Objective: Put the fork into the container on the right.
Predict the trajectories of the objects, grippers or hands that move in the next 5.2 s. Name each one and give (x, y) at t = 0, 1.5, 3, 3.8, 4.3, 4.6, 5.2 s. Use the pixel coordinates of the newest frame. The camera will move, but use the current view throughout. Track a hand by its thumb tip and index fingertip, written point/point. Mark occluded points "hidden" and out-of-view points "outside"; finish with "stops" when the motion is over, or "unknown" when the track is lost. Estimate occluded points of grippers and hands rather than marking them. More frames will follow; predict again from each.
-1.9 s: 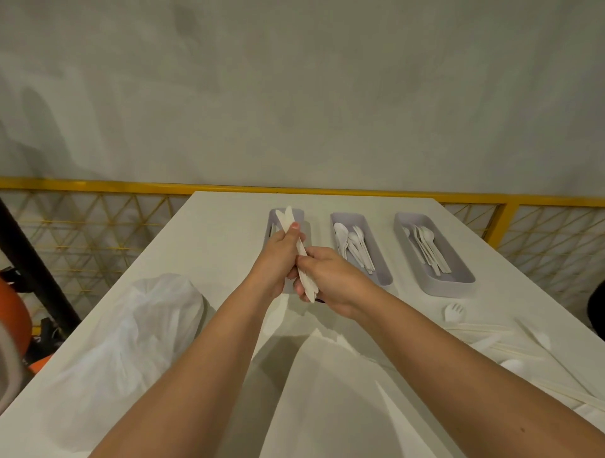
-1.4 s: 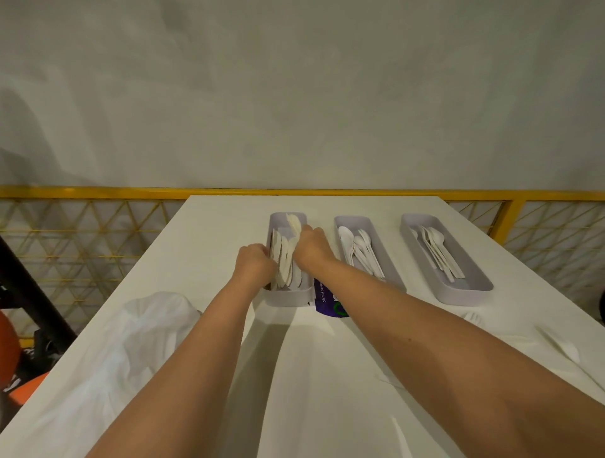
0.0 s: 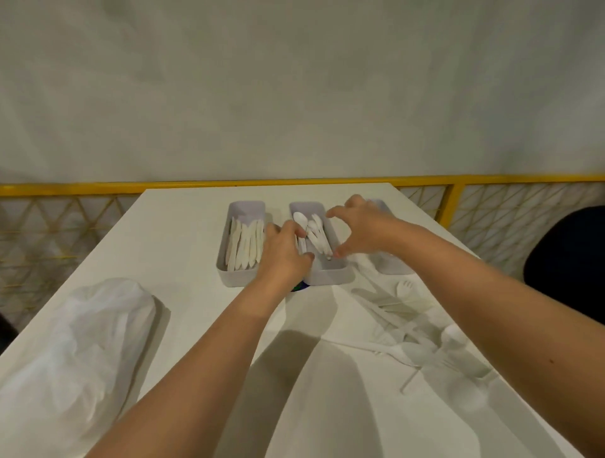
white plastic fork: hidden hidden (360, 282) (367, 264) (375, 278) stops
white plastic fork: (410, 300) hidden (391, 292) (375, 250) (375, 278) stops
white plastic fork: (486, 313) (486, 313) (486, 313) (486, 313) (459, 301) (441, 293) (396, 274)
left hand: (310, 248)/(303, 229) (377, 282)/(373, 286) (366, 262)/(375, 280) (375, 247)/(392, 267) (387, 261)/(398, 278) stops
right hand: (329, 254)/(325, 210) (434, 287)/(433, 285) (398, 286)/(402, 294) (375, 235)/(374, 251) (467, 288)/(466, 281) (464, 293)/(464, 288) (401, 238)/(397, 226)

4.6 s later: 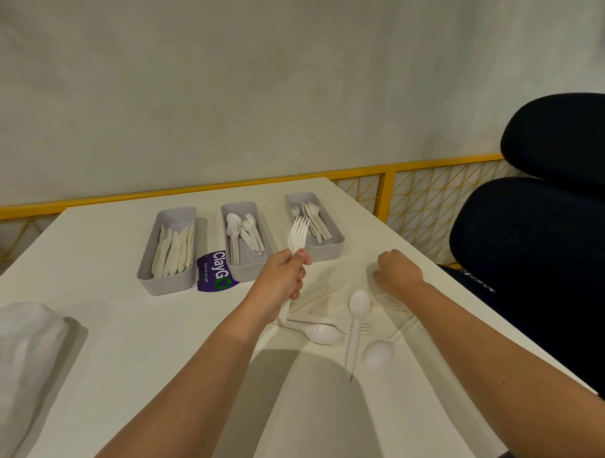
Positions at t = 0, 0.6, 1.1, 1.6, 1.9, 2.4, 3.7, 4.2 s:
white plastic fork: (291, 266) (288, 268) (293, 281) (279, 282) (272, 277) (272, 267) (262, 261) (263, 242)
white plastic fork: (293, 266) (289, 268) (293, 281) (279, 282) (272, 277) (272, 267) (262, 261) (263, 242)
white plastic fork: (351, 270) (306, 258) (294, 277) (277, 282) (269, 277) (269, 267) (259, 261) (259, 242)
white plastic fork: (332, 323) (332, 323) (332, 323) (326, 324) (318, 319) (302, 278) (260, 246) (253, 241)
left hand: (301, 248)/(312, 263) (296, 249)/(307, 262) (306, 252)/(316, 274) (291, 256)/(294, 274) (283, 253)/(287, 272) (282, 242)/(288, 262) (251, 230)/(278, 229) (257, 222)/(277, 229)
right hand: (381, 268)/(383, 264) (309, 225)/(306, 214) (304, 233)/(305, 227) (313, 326)/(311, 314) (303, 316)/(304, 311) (300, 260)/(296, 258) (263, 248)/(258, 236) (270, 251)/(272, 227)

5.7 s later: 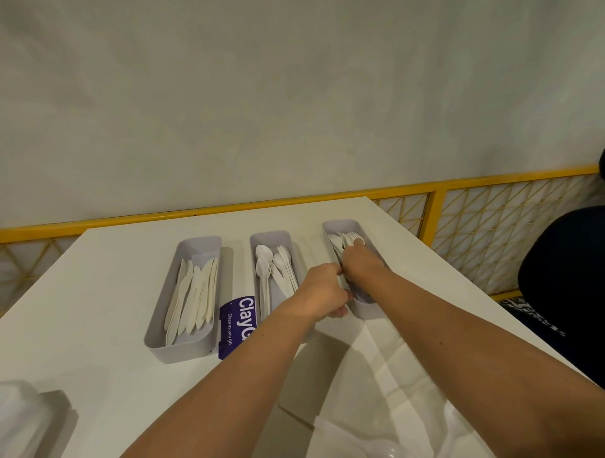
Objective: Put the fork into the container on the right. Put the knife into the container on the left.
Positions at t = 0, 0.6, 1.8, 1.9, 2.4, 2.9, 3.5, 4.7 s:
white plastic knife: hidden hidden (373, 327) (379, 346) (366, 346) (359, 348) (341, 357) (347, 355)
white plastic knife: hidden hidden hidden hidden hidden (416, 376) (384, 313) (344, 349)
left hand: (347, 291)/(341, 266) (352, 282)/(357, 278) (390, 313)/(396, 325) (382, 309)/(401, 323) (362, 305)/(384, 329) (354, 304)/(375, 331) (335, 308)/(351, 340) (337, 302)/(354, 324)
right hand: (351, 257)/(352, 251) (372, 265)/(367, 273) (388, 351)/(405, 356) (392, 355)/(403, 361) (481, 400)/(434, 360) (459, 384)/(449, 370) (419, 354)/(419, 353) (468, 383)/(476, 380)

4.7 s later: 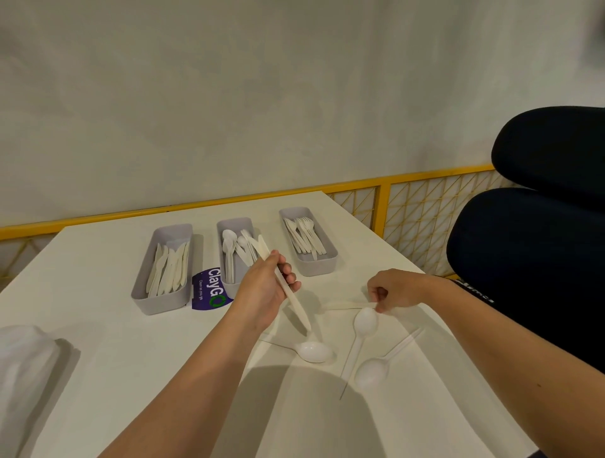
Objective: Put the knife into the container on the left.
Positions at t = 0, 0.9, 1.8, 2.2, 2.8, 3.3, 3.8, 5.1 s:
white plastic knife: (284, 285) (246, 265) (174, 251) (160, 258) hidden hidden hidden hidden
white plastic knife: (282, 281) (246, 265) (174, 251) (160, 258) hidden hidden hidden hidden
white plastic knife: (352, 305) (248, 263) (174, 251) (160, 258) hidden hidden hidden hidden
white plastic spoon: (301, 349) (301, 349) (301, 349) (301, 349) (301, 349) (301, 349) (307, 349) (295, 321)
white plastic spoon: (359, 341) (359, 341) (359, 341) (359, 341) (359, 341) (359, 341) (353, 341) (293, 317)
left hand: (277, 251)/(286, 262) (238, 248)/(254, 251) (182, 246)/(191, 256) (162, 272)/(169, 269) (168, 252)/(166, 249) (237, 249)/(239, 242) (312, 349)/(315, 327) (307, 279)/(322, 291)
right hand: (376, 308)/(378, 301) (261, 282)/(262, 281) (182, 265)/(178, 286) (180, 280)/(183, 259) (180, 280)/(183, 265) (267, 281)/(266, 284) (365, 328)/(348, 314) (317, 295)/(325, 293)

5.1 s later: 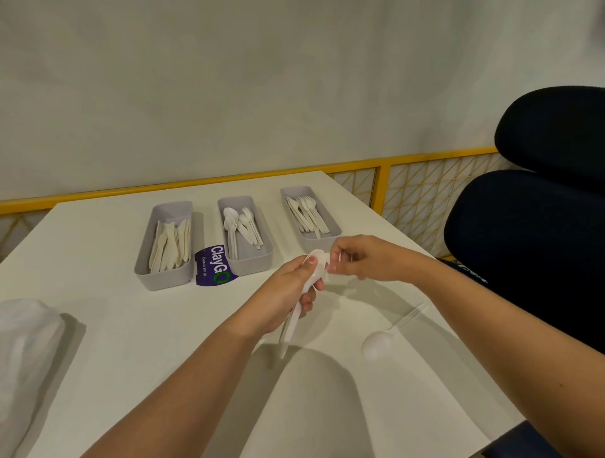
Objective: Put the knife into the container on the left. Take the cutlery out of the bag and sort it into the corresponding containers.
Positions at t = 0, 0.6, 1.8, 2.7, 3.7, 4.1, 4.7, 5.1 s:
white plastic spoon: (301, 297) (297, 299) (228, 246) (214, 212) hidden hidden hidden hidden
white plastic spoon: (304, 291) (297, 299) (228, 245) (218, 214) hidden hidden hidden hidden
white plastic spoon: (390, 332) (369, 318) (249, 254) (236, 225) hidden hidden hidden hidden
white plastic bag of cutlery: (25, 366) (25, 366) (25, 366) (25, 366) (25, 366) (8, 384) (144, 386) (218, 363)
left hand: (315, 254)/(330, 267) (310, 255)/(325, 266) (248, 219)/(248, 225) (228, 240)/(230, 230) (134, 260)/(113, 231) (63, 346)/outside (176, 365)/(108, 286) (243, 345)/(217, 268)
right hand: (325, 270)/(332, 269) (366, 339)/(369, 318) (248, 245)/(238, 261) (246, 221)/(246, 214) (176, 241)/(171, 213) (126, 305)/(109, 251) (143, 351)/(125, 329) (235, 320)/(227, 318)

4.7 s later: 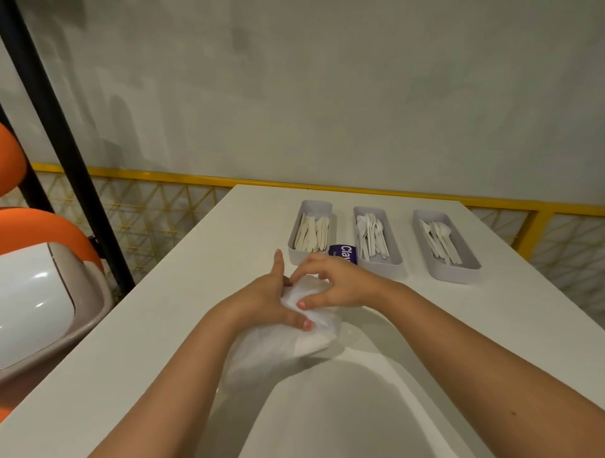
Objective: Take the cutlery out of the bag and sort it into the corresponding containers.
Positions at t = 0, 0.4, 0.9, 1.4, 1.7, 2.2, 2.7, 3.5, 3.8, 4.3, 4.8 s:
white plastic bag of cutlery: (284, 330) (341, 340) (378, 323) (377, 307) (382, 306) (383, 300) (374, 298) (375, 307) (372, 311) (361, 315) (362, 323)
left hand: (315, 324)/(279, 248) (370, 331)/(358, 260) (371, 291)/(362, 291) (371, 260)/(363, 261) (385, 257)/(385, 237) (375, 248)/(374, 221) (371, 233)/(376, 239) (361, 224)/(344, 259) (333, 264)/(337, 242) (280, 294)/(301, 271) (315, 280)/(320, 283)
right hand: (296, 302)/(285, 282) (364, 308)/(356, 305) (372, 292)/(370, 294) (380, 273)/(374, 248) (384, 265)/(380, 230) (398, 248)/(400, 219) (401, 240)/(399, 206) (428, 228)/(448, 266) (403, 270)/(439, 276) (436, 303)/(426, 306) (411, 313)/(407, 311)

